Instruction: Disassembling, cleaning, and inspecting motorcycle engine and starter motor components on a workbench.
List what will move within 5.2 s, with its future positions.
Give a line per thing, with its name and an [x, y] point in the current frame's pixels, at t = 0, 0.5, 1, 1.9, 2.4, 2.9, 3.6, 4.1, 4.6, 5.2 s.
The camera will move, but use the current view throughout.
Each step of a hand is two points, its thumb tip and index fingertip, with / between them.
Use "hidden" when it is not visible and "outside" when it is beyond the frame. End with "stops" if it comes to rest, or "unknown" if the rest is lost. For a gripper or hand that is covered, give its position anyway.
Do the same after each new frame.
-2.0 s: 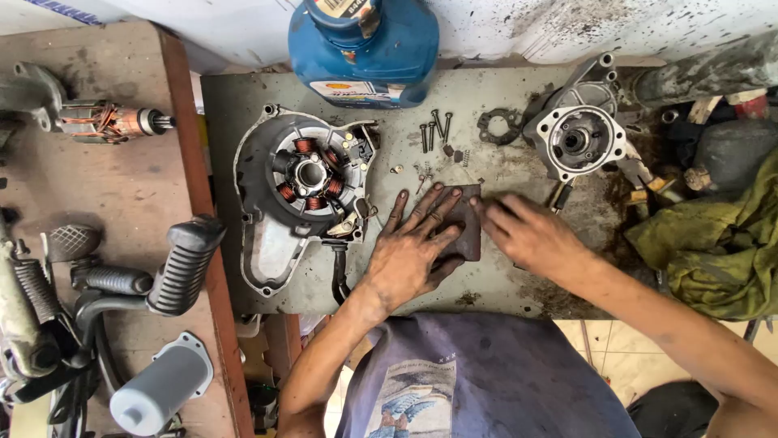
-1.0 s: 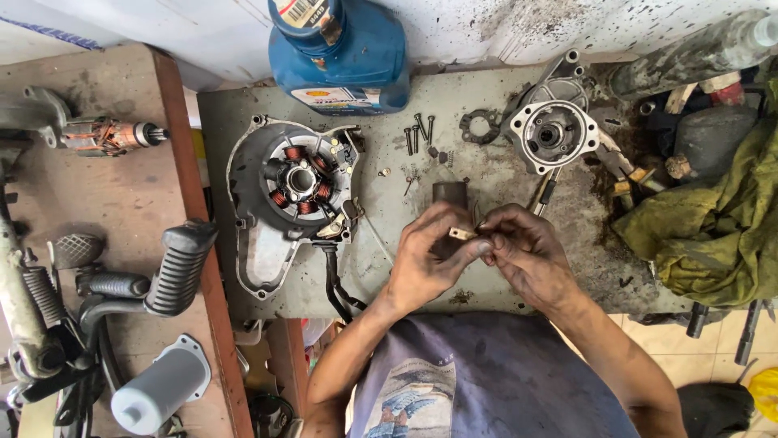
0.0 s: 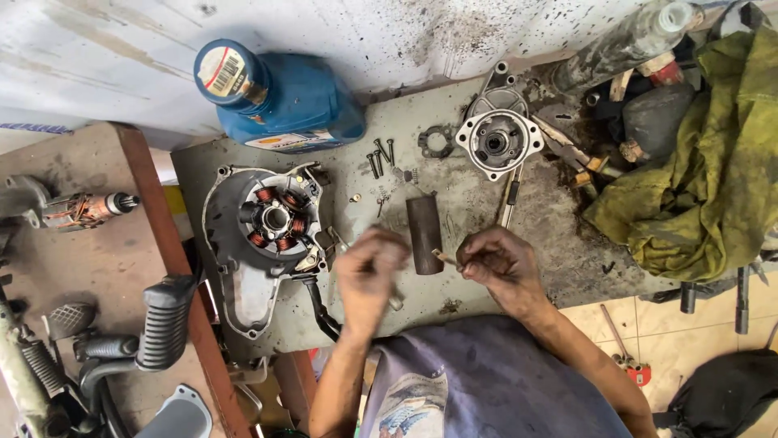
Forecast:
small brass terminal with copper wire: [445, 258] [424, 239] hidden hidden [478, 258] [477, 261] [475, 265] [470, 260] [466, 255] [435, 253]
olive green rag: [699, 195] [699, 195] [680, 196] [635, 187] [691, 152] [738, 124] [675, 193] stops
left hand: [401, 248]/[407, 255] [437, 257]/[441, 242] [492, 266]/[499, 250] [498, 284]/[513, 258] [475, 268]/[472, 261] [469, 272]/[477, 260] [467, 278]/[467, 264] [434, 259]/[422, 267] [461, 260]/[457, 250] [432, 256]/[419, 238]
right hand: [467, 268]/[470, 250] [694, 256]/[729, 248] [683, 274]/[724, 269] [535, 265]/[545, 253] unknown

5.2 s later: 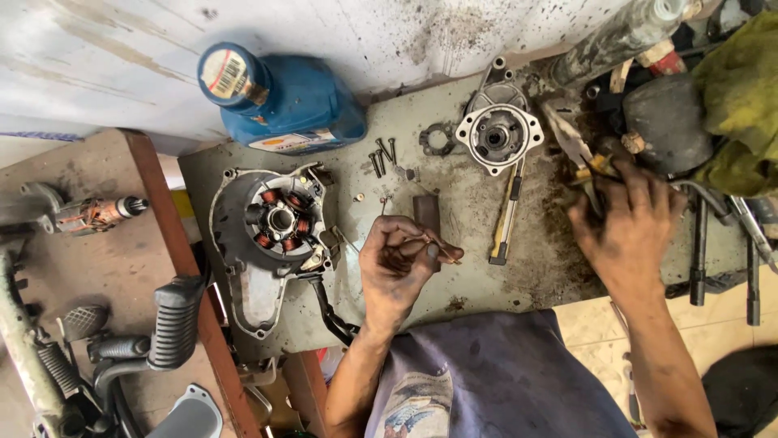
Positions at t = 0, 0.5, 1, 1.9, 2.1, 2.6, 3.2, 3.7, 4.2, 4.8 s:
small brass terminal with copper wire: [435, 247] [428, 236] [422, 233] [436, 275] [434, 276] [441, 227] [414, 215] [461, 224] [438, 221] [398, 216]
yellow-handled needle-nose pliers: [590, 167] [597, 209] [492, 265] [536, 268] [537, 268] [492, 271] [463, 268] [498, 268] [497, 260] [476, 255]
left hand: [433, 250]/[419, 233] [416, 235]/[409, 205] [415, 238]/[413, 235] [425, 283]/[421, 271] [422, 284]/[420, 272] [424, 254]/[431, 224] [413, 234]/[422, 223] [445, 247]/[442, 229] [440, 244]/[441, 218] [383, 208]/[402, 197]
right hand: [580, 200]/[607, 183] [577, 243]/[587, 229] [494, 302]/[510, 271] [562, 282]/[573, 261] [565, 276]/[571, 252] [497, 297]/[510, 257] [482, 303]/[474, 263] [496, 308]/[507, 275] [494, 293]/[509, 259] [480, 286]/[482, 278]

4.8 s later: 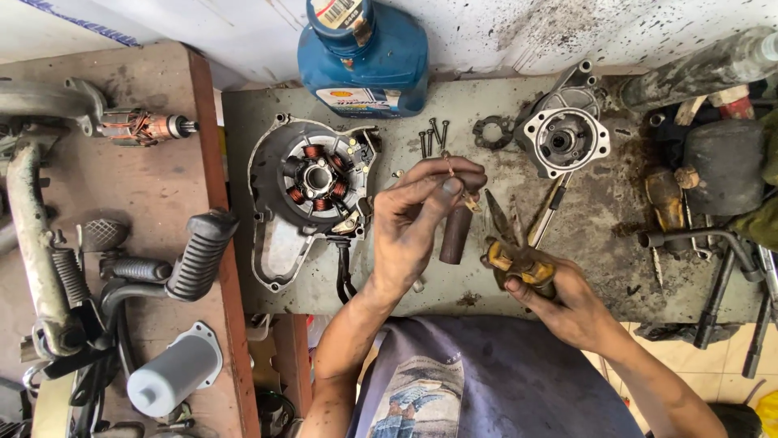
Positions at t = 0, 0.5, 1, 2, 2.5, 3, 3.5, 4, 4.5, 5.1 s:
small brass terminal with copper wire: [466, 197] [469, 216] [494, 249] [478, 261] [479, 274] [486, 276] [526, 306] [497, 289] [496, 254] [467, 226]
yellow-handled needle-nose pliers: [517, 255] [536, 247] [541, 254] [529, 269] [528, 276] [529, 282] [560, 283] [548, 273] [543, 270] [521, 259]
left hand: [452, 185]/[474, 179] [458, 210]/[480, 201] [473, 253]/[466, 239] [494, 285]/[472, 262] [493, 287]/[469, 271] [497, 295]/[476, 279] [492, 311]/[491, 286] [470, 296]/[466, 278] [467, 259]/[463, 250] [450, 232]/[459, 211]
right hand: [507, 288]/[507, 281] [558, 271]/[574, 198] [520, 272]/[519, 256] [534, 291]/[535, 244] [527, 284]/[531, 252] [522, 292]/[533, 256] [530, 261]/[558, 249] [514, 281]/[537, 228] [514, 301]/[510, 262] [508, 283]/[512, 233]

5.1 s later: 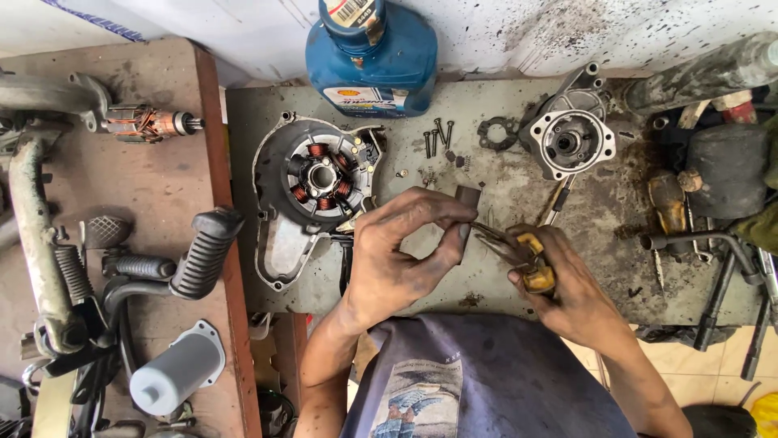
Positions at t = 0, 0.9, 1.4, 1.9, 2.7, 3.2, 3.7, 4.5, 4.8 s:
small brass terminal with copper wire: [472, 225] [481, 219] [475, 193] [484, 217] [482, 213] [490, 195] [477, 173] [469, 171] [465, 186]
yellow-handled needle-nose pliers: [525, 258] [524, 262] [504, 260] [508, 265] [514, 263] [501, 263] [492, 247] [498, 247] [500, 248]
left hand: [457, 231]/[466, 210] [469, 232]/[479, 195] [499, 231]/[509, 228] [477, 222]/[492, 208] [482, 228]/[497, 213] [518, 341]/[539, 296] [537, 280]/[522, 268] [473, 220]/[492, 178] [464, 193]/[481, 185]
right hand: [511, 282]/[516, 232] [515, 296]/[532, 249] [501, 313]/[481, 288] [496, 304]/[491, 286] [506, 301]/[515, 262] [498, 318]/[488, 268] [490, 310]/[485, 291] [492, 286]/[486, 269] [490, 287]/[484, 271]

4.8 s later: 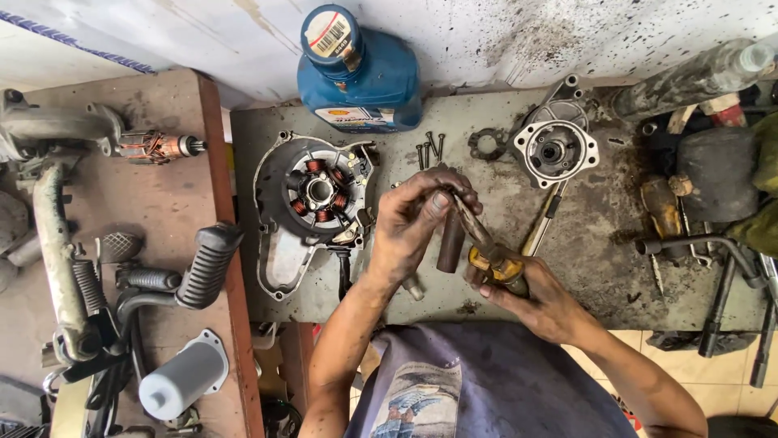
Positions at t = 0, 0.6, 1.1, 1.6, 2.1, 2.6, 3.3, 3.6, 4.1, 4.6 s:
small brass terminal with copper wire: [452, 193] [451, 184] [474, 197] [476, 186] [494, 198] [490, 179] [460, 181] [466, 177] [454, 185] [458, 199]
yellow-handled needle-nose pliers: [491, 253] [508, 252] [501, 248] [501, 248] [503, 264] [494, 255] [482, 255] [476, 254] [483, 244] [488, 242]
left hand: [446, 200]/[463, 192] [442, 197]/[455, 175] [467, 213]/[452, 181] [466, 216]/[461, 192] [504, 303]/[497, 224] [517, 297]/[523, 280] [515, 292]/[508, 292] [502, 295]/[511, 282] [446, 206]/[446, 193] [452, 215]/[446, 184]
right hand: [482, 292]/[477, 276] [493, 287]/[482, 264] [481, 282]/[482, 263] [485, 277]/[487, 244] [499, 300]/[509, 260] [486, 318]/[466, 287] [478, 316]/[478, 306] [465, 322]/[460, 324] [465, 267]/[468, 238] [476, 272]/[474, 258]

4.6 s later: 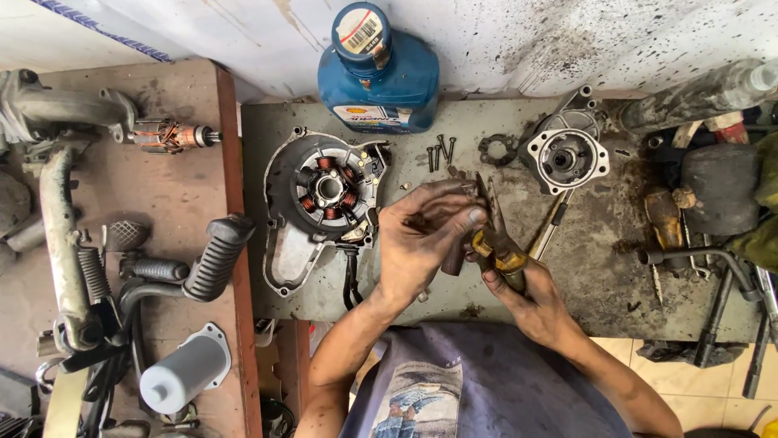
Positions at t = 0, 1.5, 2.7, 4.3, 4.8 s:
small brass terminal with copper wire: [479, 202] [482, 203] [477, 207] [493, 213] [513, 225]
olive green rag: [759, 225] [759, 225] [759, 225] hidden [647, 238]
yellow-handled needle-nose pliers: [500, 247] [490, 267] [532, 257] [520, 203] [520, 203]
left hand: [472, 217]/[468, 187] [510, 334]/[503, 299] [480, 212]/[480, 194] [482, 229]/[478, 218] [507, 237]/[505, 220]
right hand: [486, 276]/[484, 263] [497, 335]/[492, 304] [519, 283]/[532, 255] unknown

